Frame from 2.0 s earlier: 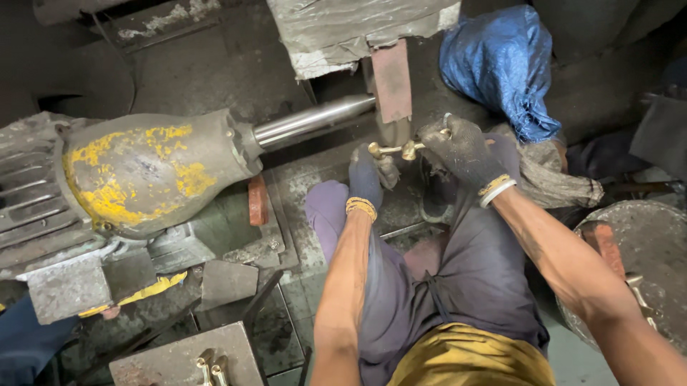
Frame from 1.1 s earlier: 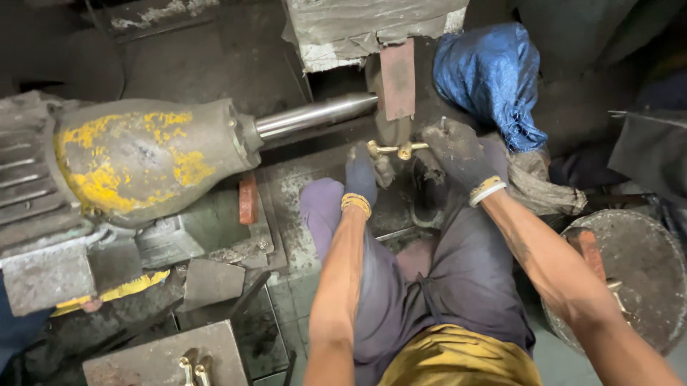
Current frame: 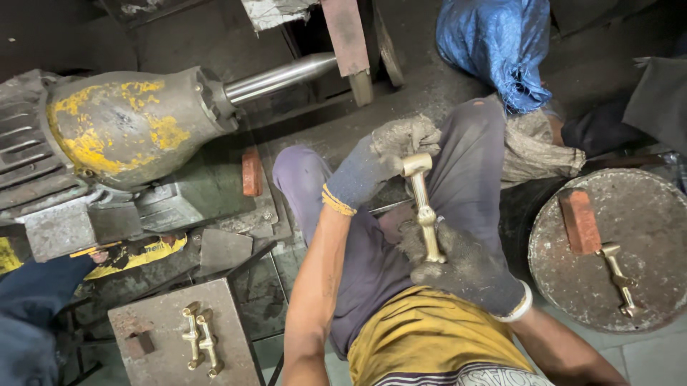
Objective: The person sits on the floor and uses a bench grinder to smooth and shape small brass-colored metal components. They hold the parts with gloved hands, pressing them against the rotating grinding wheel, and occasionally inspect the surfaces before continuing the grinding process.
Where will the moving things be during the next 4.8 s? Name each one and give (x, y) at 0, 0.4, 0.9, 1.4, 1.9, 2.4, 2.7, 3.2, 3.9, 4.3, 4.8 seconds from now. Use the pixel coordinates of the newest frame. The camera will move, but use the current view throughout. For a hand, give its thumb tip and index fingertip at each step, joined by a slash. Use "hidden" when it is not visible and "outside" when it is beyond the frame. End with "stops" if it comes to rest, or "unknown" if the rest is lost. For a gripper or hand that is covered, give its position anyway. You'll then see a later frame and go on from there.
brass faucet body with three sockets: (425, 213) (427, 205) (404, 125) (390, 92) (387, 91) (385, 87) (379, 90) (380, 92) (430, 194) (420, 198) (431, 175)
left hand: (411, 162)/(421, 147) (410, 154)/(414, 151) (351, 127)/(359, 124) (344, 99)/(351, 102) (347, 89)/(357, 105) (349, 90)/(359, 104) (345, 91)/(357, 105) (346, 95)/(358, 107) (391, 137)/(399, 126) (381, 142)/(391, 120) (372, 144)/(382, 125)
right hand: (413, 274)/(404, 237) (456, 234)/(421, 218) (429, 124)/(426, 96) (401, 81)/(399, 84) (403, 88)/(402, 90) (403, 103)/(395, 82) (402, 108)/(391, 81) (398, 95)/(393, 84) (428, 244)/(426, 216) (420, 246)/(428, 208) (449, 197)/(457, 166)

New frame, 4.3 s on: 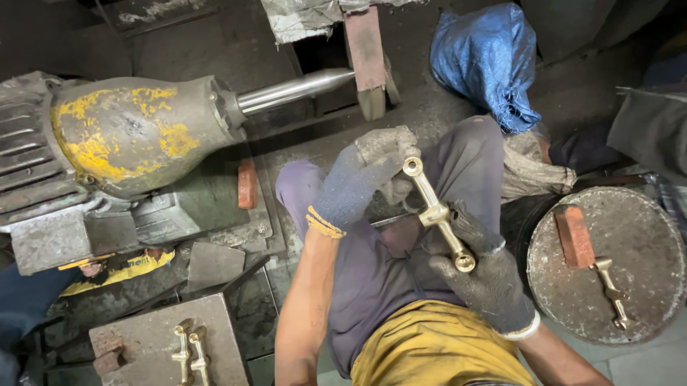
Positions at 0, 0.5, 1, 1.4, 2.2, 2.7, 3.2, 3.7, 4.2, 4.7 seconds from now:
brass faucet body with three sockets: (436, 213) (445, 191) (393, 122) (387, 112) (386, 113) (430, 195) (477, 198) (445, 146) (394, 142) (380, 116)
red-orange polishing compound bar: (574, 237) (574, 237) (574, 237) (574, 237) (574, 237) (574, 237) (574, 237) (566, 212) (545, 217) (398, 160)
left hand: (399, 157)/(407, 137) (391, 159)/(399, 141) (347, 120)/(357, 121) (345, 107)/(354, 115) (346, 104)/(353, 117) (399, 150)/(410, 138) (455, 153)/(456, 152) (403, 136)/(402, 139) (363, 137)/(366, 147) (348, 118)/(348, 126)
right hand: (434, 261)/(443, 223) (460, 213)/(468, 183) (413, 118)/(413, 110) (406, 99)/(409, 100) (411, 101)/(411, 103) (438, 245)/(429, 213) (489, 241)/(469, 218) (556, 202)/(578, 202) (565, 217)/(568, 193) (402, 168)/(390, 146)

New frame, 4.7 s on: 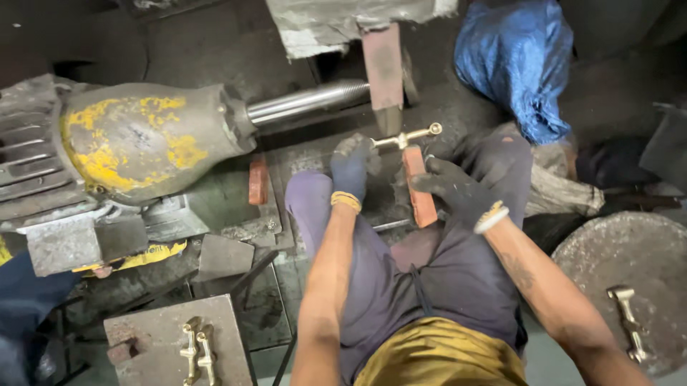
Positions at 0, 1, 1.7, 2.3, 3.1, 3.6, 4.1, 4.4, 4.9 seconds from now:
brass faucet body with three sockets: (401, 138) (402, 148) (435, 189) (405, 146) (402, 136) (406, 140) (407, 130) (417, 134) (412, 134)
red-orange polishing compound bar: (419, 187) (499, 183) (601, 264) stops
left hand: (367, 139)/(368, 148) (370, 150)/(367, 158) (387, 189)/(391, 187) (357, 159)/(365, 152) (358, 141)/(367, 152) (359, 146)/(364, 139) (365, 138)/(371, 145) (370, 139)/(375, 141) (367, 138)/(375, 148)
right hand: (424, 198)/(412, 174) (509, 174)/(506, 149) (519, 220)/(539, 175) (431, 145)/(429, 125) (420, 126)/(423, 134) (427, 131)/(430, 116) (428, 128)/(426, 124) (437, 126)/(438, 112) (435, 131)/(435, 124)

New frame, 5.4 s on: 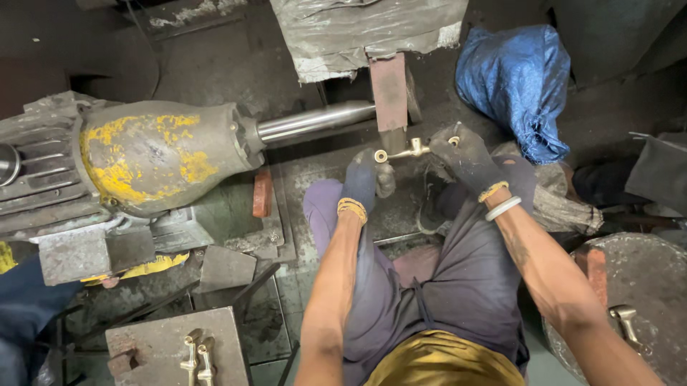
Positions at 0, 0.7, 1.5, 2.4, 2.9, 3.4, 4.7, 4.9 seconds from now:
left hand: (370, 149)/(380, 164) (368, 150)/(380, 163) (366, 157)/(378, 169) (369, 158)/(376, 164) (371, 163)/(376, 167) (375, 153)/(382, 163) (373, 151)/(381, 162) (370, 150)/(381, 163)
right hand: (434, 146)/(437, 144) (438, 146)/(441, 148) (427, 145)/(435, 158) (425, 142)/(431, 150) (436, 151)/(442, 133) (433, 139)/(437, 147) (440, 148)/(444, 138) (434, 147)/(440, 151)

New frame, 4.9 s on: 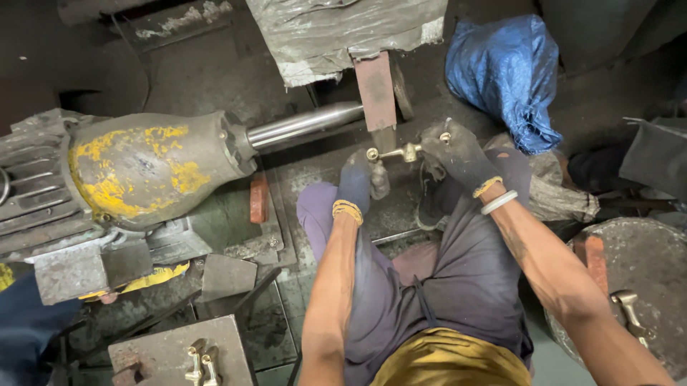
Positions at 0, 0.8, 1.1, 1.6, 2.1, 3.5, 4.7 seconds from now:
brass faucet body with three sockets: (409, 151) (413, 153) (403, 153) (402, 153) (402, 150) (453, 299) (404, 152)
left hand: (363, 151)/(374, 163) (364, 153)/(377, 164) (356, 153)/(370, 166) (354, 153)/(366, 156) (357, 152)/(370, 160) (434, 243)/(439, 220) (361, 158)/(368, 152)
right hand: (425, 144)/(432, 148) (431, 143)/(433, 141) (419, 141)/(422, 146) (421, 147)/(419, 140) (417, 140)/(417, 143) (485, 365)/(427, 324) (421, 152)/(428, 134)

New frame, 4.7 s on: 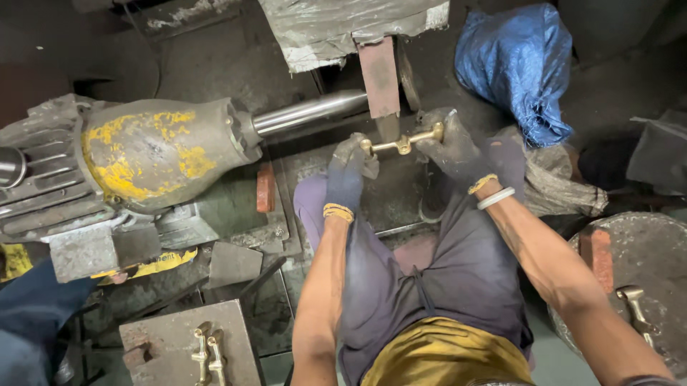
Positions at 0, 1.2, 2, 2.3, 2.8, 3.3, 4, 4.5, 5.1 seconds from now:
brass faucet body with three sockets: (404, 144) (411, 160) (402, 140) (415, 141) (410, 139) (420, 185) (452, 275) (470, 267) (438, 188)
left hand: (361, 150)/(367, 144) (364, 174)/(366, 155) (358, 144)/(366, 152) (367, 147)/(374, 143) (367, 145)/(373, 153) (366, 171)/(376, 162) (419, 220)/(435, 185) (410, 238)/(423, 206) (400, 221)/(399, 182)
right hand: (421, 144)/(428, 126) (436, 163)/(441, 137) (423, 143)/(415, 137) (435, 137)/(437, 125) (431, 135)/(434, 133) (459, 188)/(453, 177) (439, 336)/(450, 298) (486, 302)/(495, 278) (471, 168)/(464, 185)

